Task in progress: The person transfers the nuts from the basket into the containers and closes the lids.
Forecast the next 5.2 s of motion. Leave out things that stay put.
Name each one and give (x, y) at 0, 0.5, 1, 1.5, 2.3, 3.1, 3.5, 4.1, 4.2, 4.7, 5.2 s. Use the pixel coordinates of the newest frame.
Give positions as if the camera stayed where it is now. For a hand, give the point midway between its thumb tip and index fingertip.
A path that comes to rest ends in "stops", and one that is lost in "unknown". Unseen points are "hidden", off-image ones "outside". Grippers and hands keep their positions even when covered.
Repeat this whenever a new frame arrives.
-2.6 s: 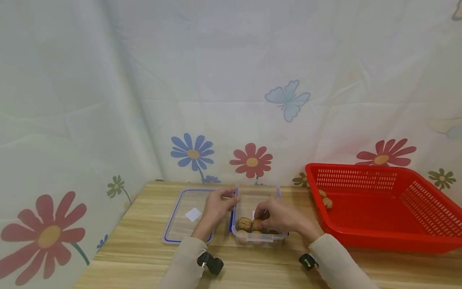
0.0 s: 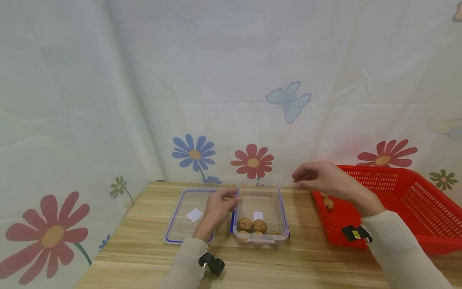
right hand: (288, 182) (298, 173) (307, 170) (313, 174) (317, 183) (319, 192) (318, 197) (318, 200) stops

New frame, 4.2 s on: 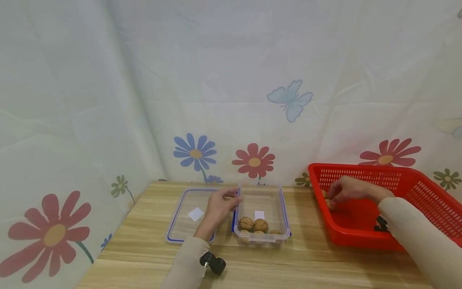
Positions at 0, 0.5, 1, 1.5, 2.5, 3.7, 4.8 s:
brown walnut: (331, 204) (331, 205) (332, 205) (330, 197) (328, 179) (304, 178) (279, 196)
right hand: (320, 201) (320, 201) (320, 202) (320, 195) (319, 178) (299, 178) (275, 194)

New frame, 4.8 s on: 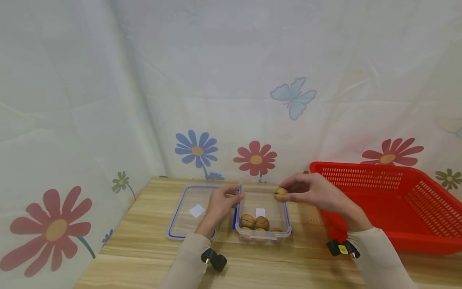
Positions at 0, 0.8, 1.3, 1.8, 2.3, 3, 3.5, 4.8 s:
brown walnut: (281, 194) (276, 208) (275, 212) (275, 216) (275, 220) stops
right hand: (277, 192) (270, 205) (268, 210) (268, 214) (268, 217) (267, 215) (268, 209) (312, 160)

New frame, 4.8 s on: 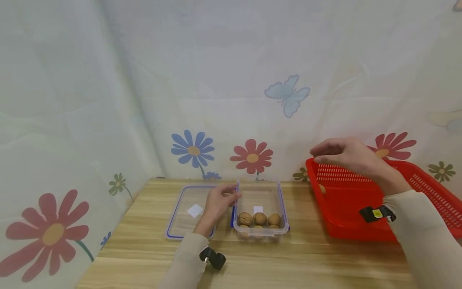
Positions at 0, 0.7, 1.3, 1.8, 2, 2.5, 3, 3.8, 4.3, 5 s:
brown walnut: (322, 189) (322, 189) (322, 189) (322, 189) (322, 189) (322, 189) (325, 191) (322, 179) (323, 172) (314, 166)
right hand: (307, 157) (312, 159) (313, 170) (314, 177) (313, 180) (311, 185) (313, 189) (311, 178) (313, 171) (305, 166)

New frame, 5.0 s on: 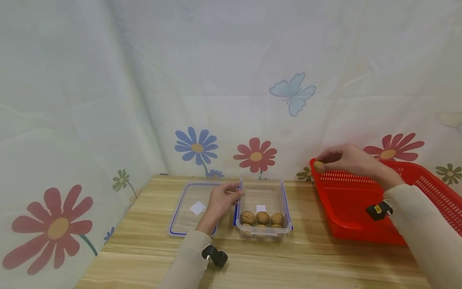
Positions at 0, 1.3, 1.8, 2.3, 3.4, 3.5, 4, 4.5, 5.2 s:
brown walnut: (319, 166) (281, 175) (267, 185) (259, 191) (251, 202) (250, 203) (250, 206) stops
right hand: (309, 165) (275, 174) (261, 183) (253, 189) (245, 200) (244, 200) (244, 202) (244, 202) (239, 191)

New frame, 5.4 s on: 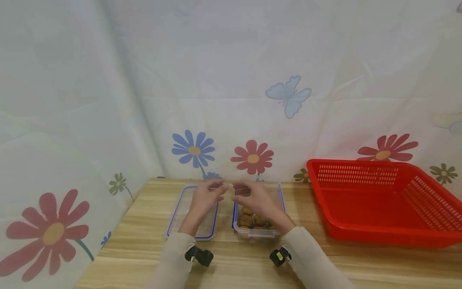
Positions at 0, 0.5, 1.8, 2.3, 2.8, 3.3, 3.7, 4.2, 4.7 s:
clear plastic lid with blue trim: (193, 212) (193, 212) (194, 213) (189, 212) (184, 207) (198, 198) (219, 193) (243, 191) (256, 189)
left hand: (221, 182) (193, 180) (173, 202) (168, 203) (164, 196) (175, 187) (194, 181) (216, 179) (227, 176)
right hand: (228, 189) (212, 191) (210, 204) (210, 204) (207, 198) (221, 189) (242, 185) (264, 182) (275, 180)

